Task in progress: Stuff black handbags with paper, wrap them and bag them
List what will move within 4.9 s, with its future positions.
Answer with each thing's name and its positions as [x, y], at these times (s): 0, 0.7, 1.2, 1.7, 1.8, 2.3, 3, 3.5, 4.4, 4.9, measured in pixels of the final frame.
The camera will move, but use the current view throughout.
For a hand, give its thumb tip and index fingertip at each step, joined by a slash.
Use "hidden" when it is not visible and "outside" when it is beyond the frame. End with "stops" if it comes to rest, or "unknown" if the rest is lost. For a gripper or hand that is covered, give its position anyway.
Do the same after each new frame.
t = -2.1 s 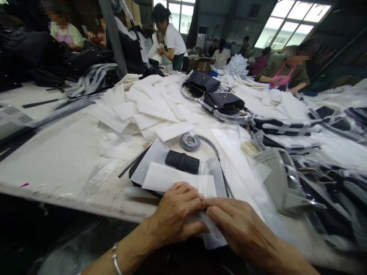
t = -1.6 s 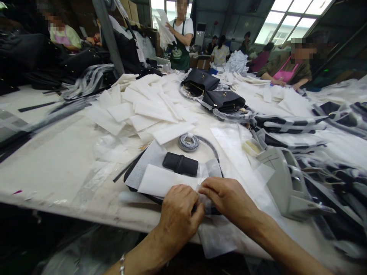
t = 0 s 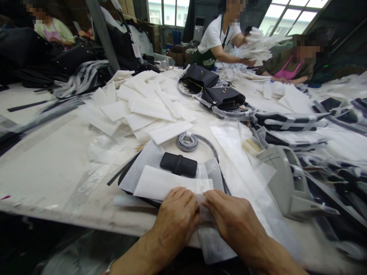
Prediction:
black handbag with white padding: [170, 179] [172, 179] [171, 178] [167, 183] [169, 183] [169, 182] [169, 183] [169, 179] [171, 180] [163, 178]
translucent wrapping strip: [206, 212] [208, 195] [211, 201] [215, 212] [219, 214] [221, 213] [202, 205] [198, 199] [199, 192] hidden
left hand: [200, 209]/[199, 212] [201, 208]/[205, 208] [200, 217]/[209, 213] [199, 217]/[212, 215] [198, 218]/[212, 214] [198, 217]/[212, 213] [202, 217]/[209, 213] [202, 216]/[209, 211] [202, 217]/[208, 209] [198, 213]/[206, 207]
right hand: [211, 203]/[211, 215] [206, 192]/[210, 196] [202, 188]/[207, 190] [346, 197]/[340, 199] [332, 191]/[331, 196] [336, 200]/[344, 194] [308, 236]/[325, 248] [208, 198]/[206, 195] [202, 160]/[202, 149] [172, 164]/[173, 149]

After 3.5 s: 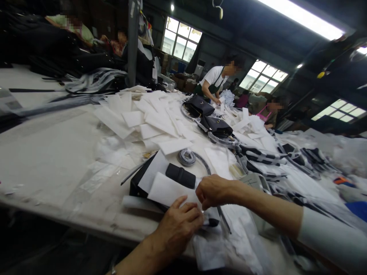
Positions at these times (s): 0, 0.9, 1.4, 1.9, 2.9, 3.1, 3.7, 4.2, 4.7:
black handbag with white padding: [172, 188] [174, 189] [169, 185] [166, 185] [183, 195] [190, 202] [187, 204] stops
translucent wrapping strip: [202, 205] [203, 199] hidden hidden [225, 221] stops
right hand: [206, 208]/[204, 205] [201, 175]/[201, 165] [177, 174]/[177, 161] [182, 176]/[182, 162] [226, 219]/[231, 201] [247, 213]/[241, 193] [169, 228]/[163, 206] [168, 228]/[166, 207] [177, 220]/[166, 205]

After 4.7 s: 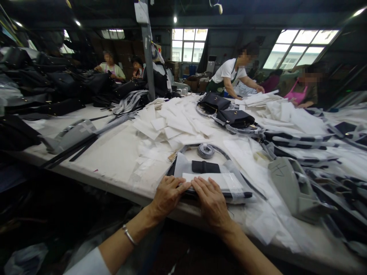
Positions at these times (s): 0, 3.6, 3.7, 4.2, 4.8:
black handbag with white padding: [206, 180] [200, 173] [200, 173] [196, 173] [197, 172]

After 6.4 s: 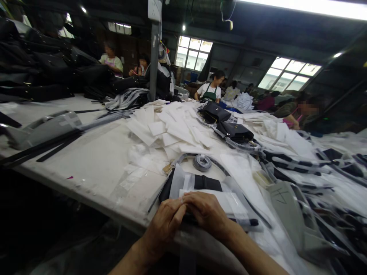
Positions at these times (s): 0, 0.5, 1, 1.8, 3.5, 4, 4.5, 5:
black handbag with white padding: [206, 199] [200, 191] [204, 194] [207, 202] [207, 203] [205, 200] [204, 196] [209, 197]
translucent wrapping strip: [187, 191] [187, 183] [191, 187] [189, 205] [186, 221] [189, 211] [185, 194] [187, 194]
right hand: [187, 205]/[182, 204] [180, 214]/[180, 206] [188, 203]/[188, 202] [194, 178]/[188, 170] [190, 258]/[178, 259] [201, 218]/[183, 213] [187, 200]/[186, 204] [187, 198]/[188, 200]

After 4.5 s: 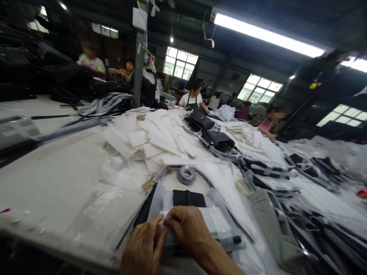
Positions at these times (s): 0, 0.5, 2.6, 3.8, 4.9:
translucent wrapping strip: [166, 215] [169, 215] [170, 213] [167, 220] [171, 222]
left hand: [165, 231]/[165, 216] [162, 220]/[165, 211] [170, 251]/[177, 233] [171, 260]/[177, 234] [163, 239]/[172, 225]
right hand: [169, 221]/[168, 227] [170, 219]/[170, 221] outside [169, 220]/[172, 202] [201, 233]/[198, 208]

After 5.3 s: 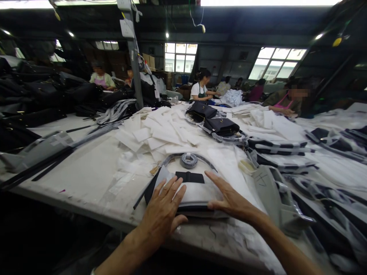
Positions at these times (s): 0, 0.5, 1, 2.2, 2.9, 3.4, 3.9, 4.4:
left hand: [185, 212]/[187, 187] [202, 218]/[204, 193] [203, 211]/[204, 196] [174, 209]/[171, 188] [203, 211]/[203, 193] [181, 201]/[197, 191] [187, 205]/[196, 193] [161, 178]/[157, 172]
right hand: [205, 206]/[204, 175] [208, 223]/[203, 185] [199, 225]/[195, 186] [175, 229]/[179, 191] [205, 218]/[210, 185] [202, 209]/[197, 190] [205, 210]/[199, 190] [220, 219]/[207, 224]

